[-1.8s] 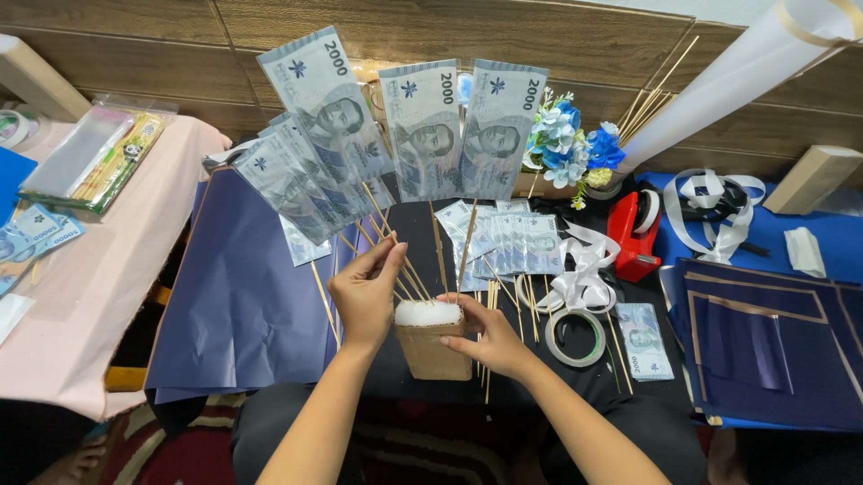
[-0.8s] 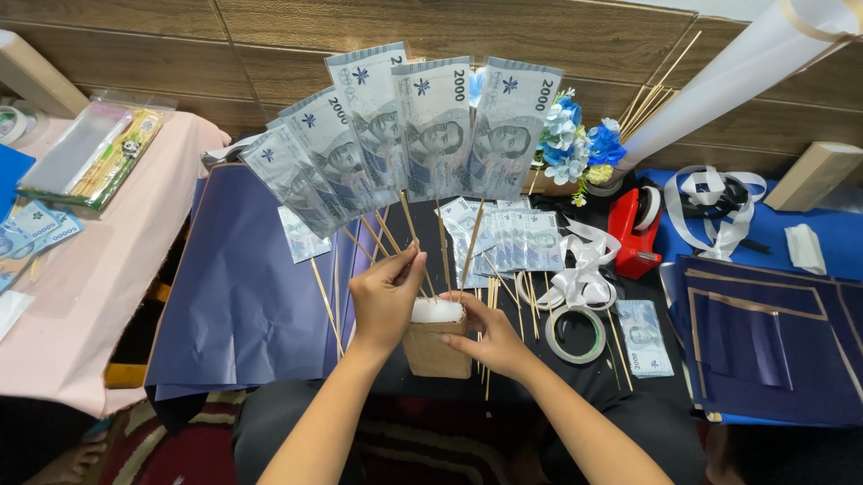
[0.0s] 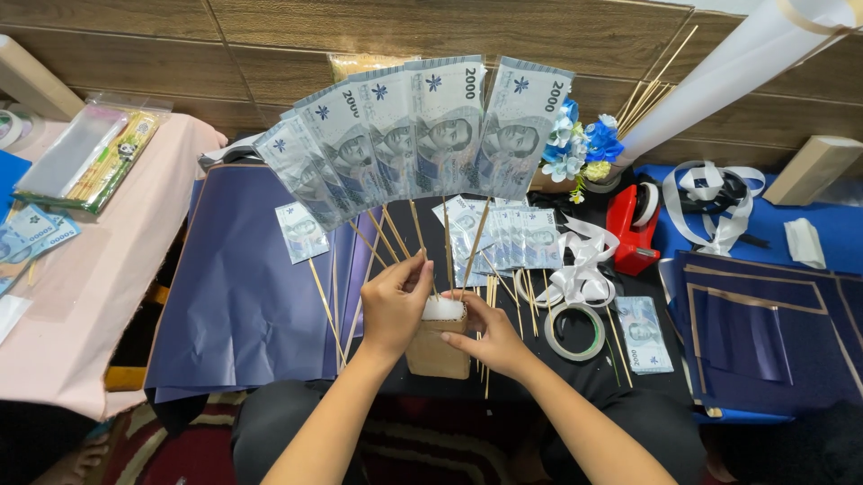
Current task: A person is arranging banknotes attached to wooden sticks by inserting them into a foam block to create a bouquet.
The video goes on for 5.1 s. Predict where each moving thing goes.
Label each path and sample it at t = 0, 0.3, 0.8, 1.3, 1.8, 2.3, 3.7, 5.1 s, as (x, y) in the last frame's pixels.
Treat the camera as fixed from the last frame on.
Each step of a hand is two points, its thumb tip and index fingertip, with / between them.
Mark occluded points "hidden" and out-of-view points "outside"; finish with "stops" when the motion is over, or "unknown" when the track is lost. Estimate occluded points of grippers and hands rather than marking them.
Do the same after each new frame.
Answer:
2000 banknote on a wooden stick: (392, 140) (390, 140) (381, 142) (373, 145) (372, 146) (378, 143) (378, 146) (400, 136)
left hand: (431, 264)/(425, 256) (426, 264)/(420, 249) (452, 271)/(443, 257) (444, 271)/(439, 259) (441, 272)/(440, 260) (445, 270)/(437, 255) stops

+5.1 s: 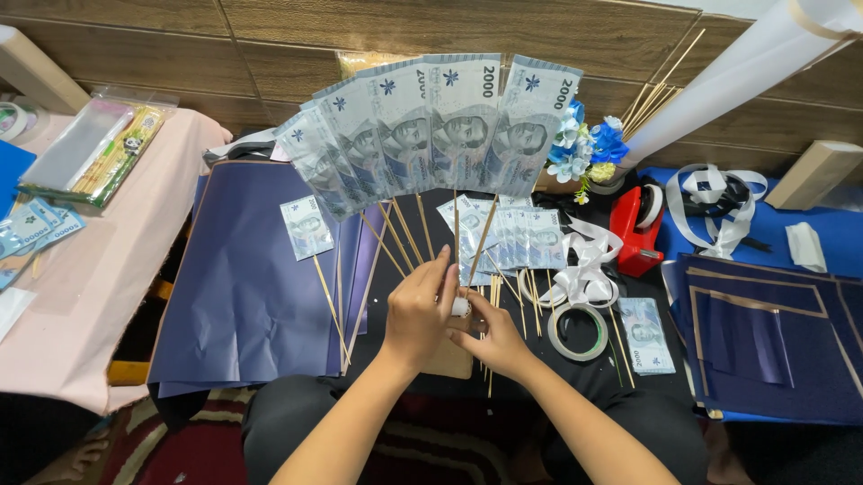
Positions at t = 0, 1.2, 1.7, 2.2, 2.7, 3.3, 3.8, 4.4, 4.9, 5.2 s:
cardboard-wrapped foam block with banknote fan: (450, 341) (442, 336) (441, 335) (441, 336) (441, 335) (443, 336) (433, 344) (444, 324) (444, 329) (433, 329)
2000 banknote on a wooden stick: (407, 133) (408, 136) (405, 135) (404, 132) (406, 132) (413, 135) (456, 142) (420, 125) (379, 127) (358, 126)
2000 banknote on a wooden stick: (461, 127) (459, 128) (459, 127) (460, 125) (462, 125) (469, 128) (506, 141) (471, 116) (430, 116) (412, 112)
left hand: (455, 266)/(450, 248) (431, 254)/(434, 249) (430, 249)/(433, 245) (431, 248)/(425, 240) (417, 246)/(410, 244) (429, 256)/(423, 254) (437, 267)/(432, 259) (433, 260)/(411, 257) (445, 258)/(442, 248) (434, 255)/(431, 248)
right hand: (445, 334)/(449, 297) (447, 335)/(450, 297) (448, 334)/(451, 295) (447, 333)/(450, 295) (449, 333)/(452, 296) (451, 333)/(453, 296) (445, 340)/(448, 300) (455, 315)/(461, 269) (439, 327)/(455, 277) (428, 357)/(441, 304)

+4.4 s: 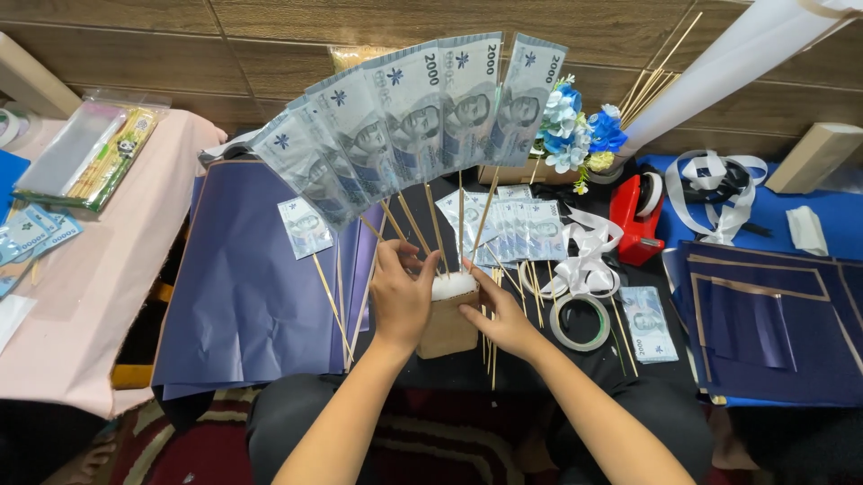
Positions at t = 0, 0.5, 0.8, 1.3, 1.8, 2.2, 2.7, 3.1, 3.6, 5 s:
cardboard-wrapped foam block with banknote fan: (446, 318) (446, 323) (436, 324) (429, 321) (427, 324) (426, 325) (426, 325) (430, 324) (434, 323) (443, 323)
2000 banknote on a wooden stick: (417, 119) (375, 121) (353, 121) (319, 131) (305, 143) (302, 150) (303, 148) (314, 151) (331, 145) (358, 132)
2000 banknote on a wooden stick: (468, 108) (427, 109) (408, 105) (379, 105) (372, 84) (376, 61) (377, 67) (392, 68) (400, 74) (437, 110)
left hand: (434, 255)/(411, 252) (446, 252)/(443, 242) (435, 250)/(432, 242) (422, 243)/(421, 237) (415, 233)/(418, 230) (406, 206)/(414, 204) (411, 209)/(418, 209) (420, 219)/(425, 221) (428, 228)/(430, 226) (444, 252)/(444, 248)
right hand: (458, 309)/(462, 262) (442, 321)/(456, 271) (431, 352)/(443, 298) (429, 349)/(435, 296) (427, 349)/(431, 300) (427, 351)/(431, 303) (428, 350)/(432, 304) (430, 347)/(436, 313) (435, 345)/(441, 316) (438, 345)/(447, 314)

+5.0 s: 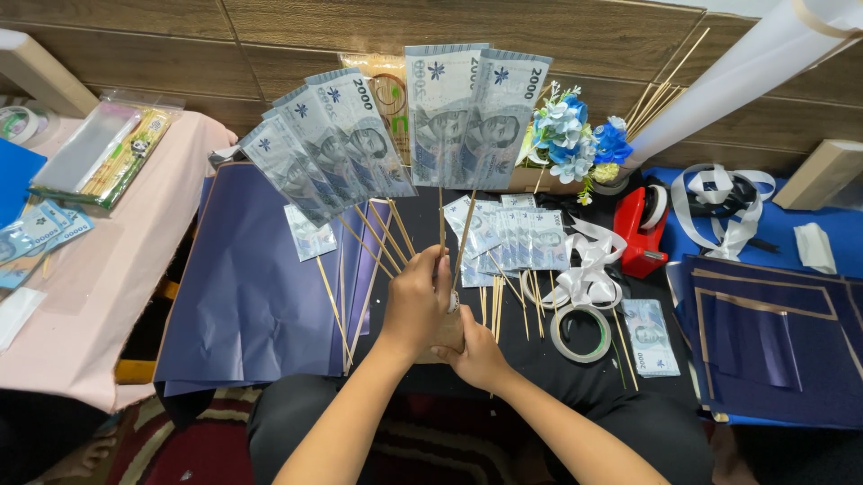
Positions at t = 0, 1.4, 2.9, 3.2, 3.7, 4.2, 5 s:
2000 banknote on a wooden stick: (364, 139) (363, 140) (327, 155) (333, 153) (352, 147) (359, 143) (363, 139)
2000 banknote on a wooden stick: (441, 120) (428, 122) (429, 84) (429, 86) (431, 98) (433, 110) (441, 122)
left hand: (444, 260)/(444, 256) (444, 259)/(437, 248) (437, 238)/(437, 217) (437, 244)/(436, 226) (440, 256)/(438, 239) (441, 261)/(441, 247) (446, 266)/(443, 251)

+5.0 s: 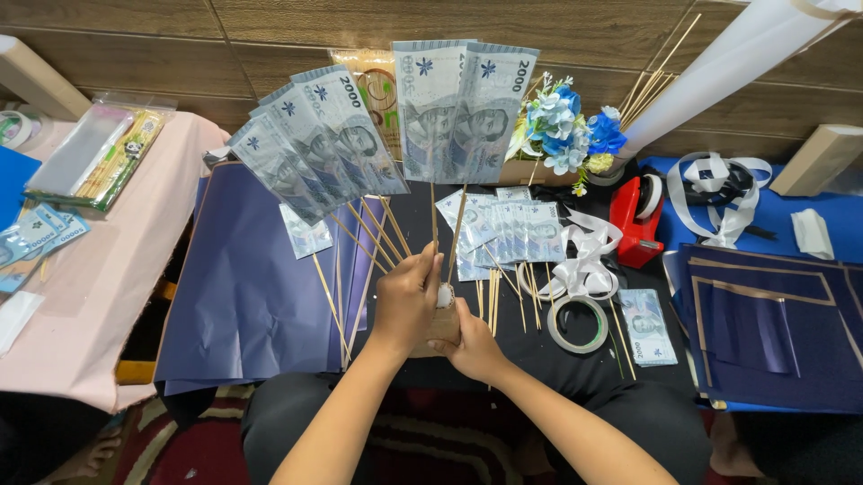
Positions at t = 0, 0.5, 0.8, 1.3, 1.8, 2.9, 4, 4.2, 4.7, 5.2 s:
2000 banknote on a wooden stick: (355, 135) (347, 135) (352, 137) (370, 126) (368, 117) (330, 85) (359, 94) (357, 96) (317, 106) (364, 102)
2000 banknote on a wooden stick: (430, 116) (415, 114) (417, 115) (440, 107) (432, 110) (413, 116) (433, 115) (435, 114) (415, 114) (437, 114)
left hand: (439, 260)/(437, 246) (439, 259)/(428, 242) (439, 259)/(428, 243) (403, 238)/(398, 241) (408, 236)/(405, 242) (394, 218)/(391, 219) (403, 225)/(402, 234) (403, 226)/(403, 236) (385, 228)/(389, 244) (410, 232)/(408, 239)

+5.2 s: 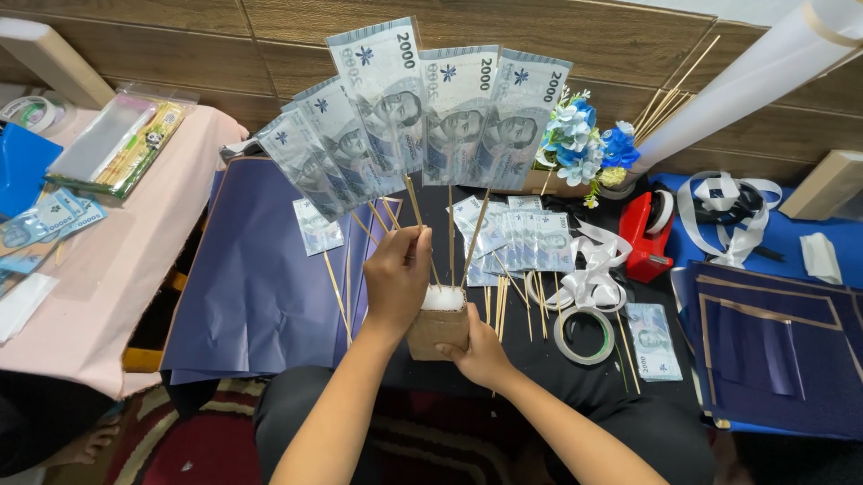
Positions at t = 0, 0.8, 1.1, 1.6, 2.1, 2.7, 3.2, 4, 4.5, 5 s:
cardboard-wrapped foam block with banknote fan: (438, 325) (440, 325) (439, 325) (440, 325) (446, 313) (450, 323) (461, 358) (460, 360) (458, 336) (458, 338)
2000 banknote on a wooden stick: (390, 104) (408, 128) (402, 125) (396, 128) (459, 96) (446, 107) (457, 159) (450, 159) (450, 130) (489, 135)
2000 banknote on a wooden stick: (457, 120) (457, 117) (448, 118) (449, 117) (507, 96) (485, 106) (494, 159) (487, 158) (492, 128) (532, 138)
left hand: (426, 234)/(424, 241) (437, 245)/(432, 249) (436, 244)/(434, 248) (437, 241)/(432, 243) (420, 240)/(367, 232) (465, 294)/(446, 274) (458, 297)/(452, 286) (454, 290)/(451, 286) (462, 288)/(448, 272) (475, 303)/(454, 295)
right hand: (437, 349)/(449, 318) (437, 347)/(450, 315) (436, 349)/(448, 314) (436, 348)/(448, 313) (445, 333)/(460, 296) (479, 309)/(499, 272) (457, 346)/(466, 307) (467, 302)/(464, 296) (450, 318)/(463, 293) (501, 271)/(499, 258)

